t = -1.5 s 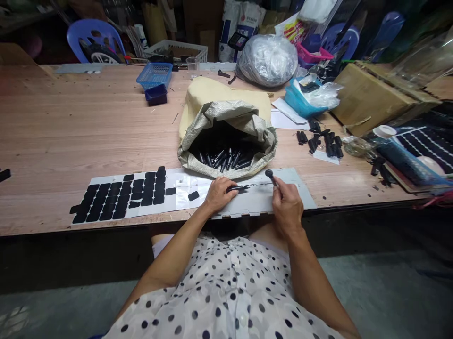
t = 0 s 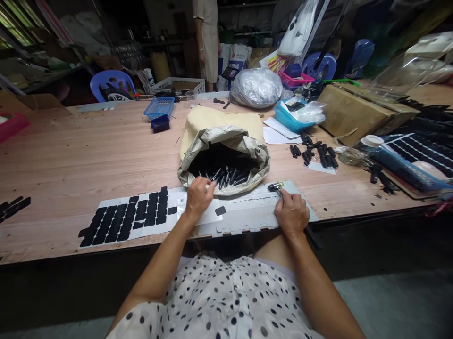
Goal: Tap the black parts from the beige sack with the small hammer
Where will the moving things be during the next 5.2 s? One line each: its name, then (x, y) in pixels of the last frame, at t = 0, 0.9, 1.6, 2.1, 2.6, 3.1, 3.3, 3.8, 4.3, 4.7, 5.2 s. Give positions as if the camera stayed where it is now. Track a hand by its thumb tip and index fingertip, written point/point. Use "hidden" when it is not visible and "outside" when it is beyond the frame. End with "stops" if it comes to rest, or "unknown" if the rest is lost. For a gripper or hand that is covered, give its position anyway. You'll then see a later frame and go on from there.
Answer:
small hammer: (281, 195) (281, 195) (287, 199) (256, 209) (248, 211) (275, 198) (275, 196) (273, 198) stops
left hand: (214, 185)/(213, 189) (241, 211)/(234, 207) (236, 208)/(236, 205) (237, 207)/(238, 205) (237, 207)/(238, 206) (235, 201)/(235, 206) (232, 197)/(229, 209) (239, 226)/(233, 230) (235, 251)/(235, 247) (224, 185)/(224, 184) (224, 184)/(219, 186)
right hand: (281, 198)/(279, 191) (281, 198)/(278, 191) (290, 205)/(288, 202) (262, 217)/(253, 206) (254, 220)/(244, 208) (278, 203)/(273, 196) (279, 203)/(275, 196) (277, 203)/(274, 196) stops

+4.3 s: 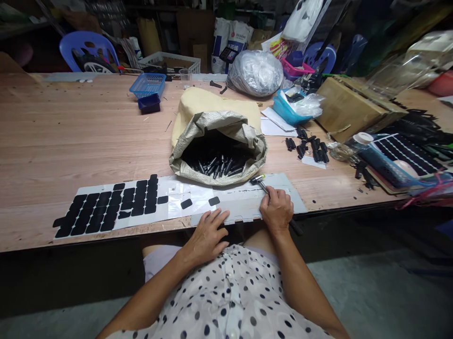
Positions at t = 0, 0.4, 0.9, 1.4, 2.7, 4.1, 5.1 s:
small hammer: (265, 189) (263, 189) (262, 189) (264, 190) (246, 200) (272, 187) (271, 186)
left hand: (225, 240)/(226, 237) (218, 175)/(218, 175) (218, 174)/(212, 177) (225, 200)/(225, 198) (227, 199)/(229, 196) (223, 242)/(225, 240) (206, 171)/(208, 167)
right hand: (268, 195)/(265, 188) (267, 195)/(264, 188) (266, 195)/(263, 188) (266, 195)/(265, 187) (250, 209)/(241, 196) (273, 191)/(272, 185) (273, 191)/(271, 184)

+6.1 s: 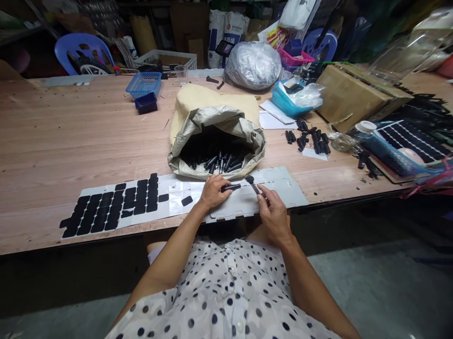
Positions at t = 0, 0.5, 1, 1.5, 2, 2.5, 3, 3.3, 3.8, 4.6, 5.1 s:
small hammer: (256, 190) (245, 194) (242, 193) (272, 180) (271, 181) (271, 181) (268, 180) (269, 180) (261, 185) (242, 192) (272, 182)
black plastic part: hidden hidden hidden hidden hidden hidden (211, 161) (224, 175) (230, 188) (230, 187) (232, 185)
left hand: (229, 190)/(232, 188) (232, 190)/(234, 186) (230, 190)/(232, 177) (230, 185)/(233, 187) (230, 191)/(230, 197) (228, 233)/(228, 225) (212, 161)/(209, 162) (224, 177)/(221, 175) (231, 190)/(232, 188) (231, 190)/(231, 188) (231, 185)/(231, 189)
right hand: (260, 195)/(255, 185) (250, 198)/(241, 188) (247, 197)/(238, 188) (273, 183)/(271, 177) (271, 183)/(269, 177) (271, 184)/(270, 177) (270, 183)/(268, 177) (269, 183)/(268, 176) (263, 189)/(258, 180) (246, 196)/(237, 187) (273, 184)/(271, 177)

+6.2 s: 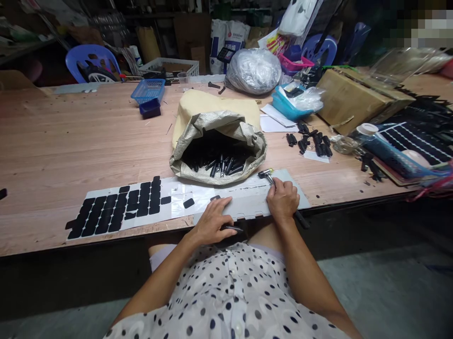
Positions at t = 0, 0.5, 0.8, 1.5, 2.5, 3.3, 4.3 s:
small hammer: (273, 184) (271, 184) (271, 183) (275, 183) (250, 194) (272, 180) (270, 180)
black plastic part: hidden hidden (210, 169) (236, 191) (236, 190) (239, 188) hidden
left hand: (234, 229)/(230, 226) (221, 179)/(220, 180) (211, 172)/(209, 174) (233, 193)/(234, 191) (233, 193)/(236, 190) (232, 189)/(234, 191) (227, 214)/(228, 209)
right hand: (273, 186)/(272, 180) (273, 186)/(271, 180) (272, 186)/(270, 180) (275, 186)/(271, 179) (253, 199)/(244, 190) (272, 183)/(269, 177) (272, 183)/(269, 177)

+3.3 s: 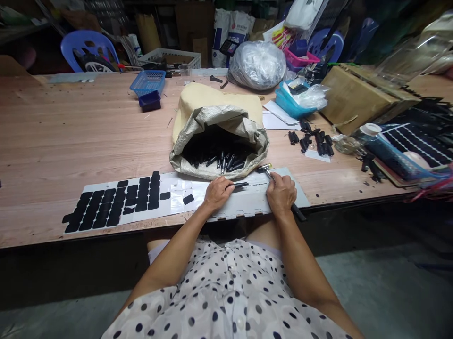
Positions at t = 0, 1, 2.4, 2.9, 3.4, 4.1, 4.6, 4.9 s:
small hammer: (272, 178) (270, 177) (274, 177) (254, 191) (247, 194) (276, 175) stops
black plastic part: hidden hidden (234, 188) (234, 189) (232, 188) (235, 189) (236, 216) hidden
left hand: (231, 186)/(234, 188) (226, 211)/(227, 206) (232, 191)/(234, 188) (234, 191)/(236, 188) (233, 191)/(236, 188) (235, 191)/(234, 192) (232, 220)/(232, 219) (229, 240)/(231, 232)
right hand: (272, 181)/(269, 174) (271, 180)/(268, 174) (274, 180)/(269, 174) (257, 195)/(249, 187) (251, 196)/(243, 190) (276, 178)/(274, 173) stops

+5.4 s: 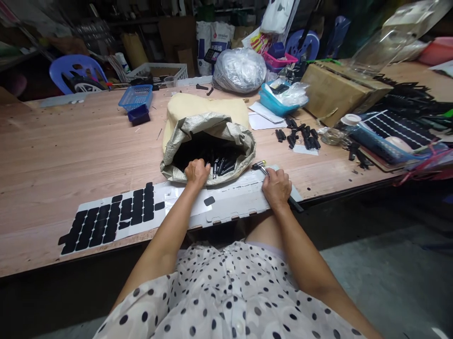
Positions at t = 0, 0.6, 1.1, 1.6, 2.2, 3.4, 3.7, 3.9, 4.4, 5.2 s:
small hammer: (265, 173) (267, 174) (267, 178) (246, 194) (254, 186) (269, 177) stops
black plastic part: hidden (230, 191) (230, 190) (230, 190) (230, 190) (228, 231) hidden hidden hidden hidden
black plastic part: hidden hidden hidden hidden hidden hidden hidden hidden (212, 168) (230, 190)
left hand: (208, 164)/(206, 166) (229, 193)/(228, 193) (230, 193)/(230, 190) (230, 193)/(231, 190) (230, 193)/(231, 190) (228, 237)/(229, 230) (230, 239)/(231, 231) (225, 195)/(227, 191) (212, 171)/(212, 170) (229, 193)/(231, 190)
right hand: (268, 176)/(265, 171) (268, 176)/(266, 170) (267, 181)/(262, 173) (251, 197)/(242, 189) (258, 189)/(251, 181) (270, 180)/(267, 174) (270, 180)/(267, 174) (269, 180)/(267, 174) (269, 180)/(266, 174) (267, 184)/(261, 175)

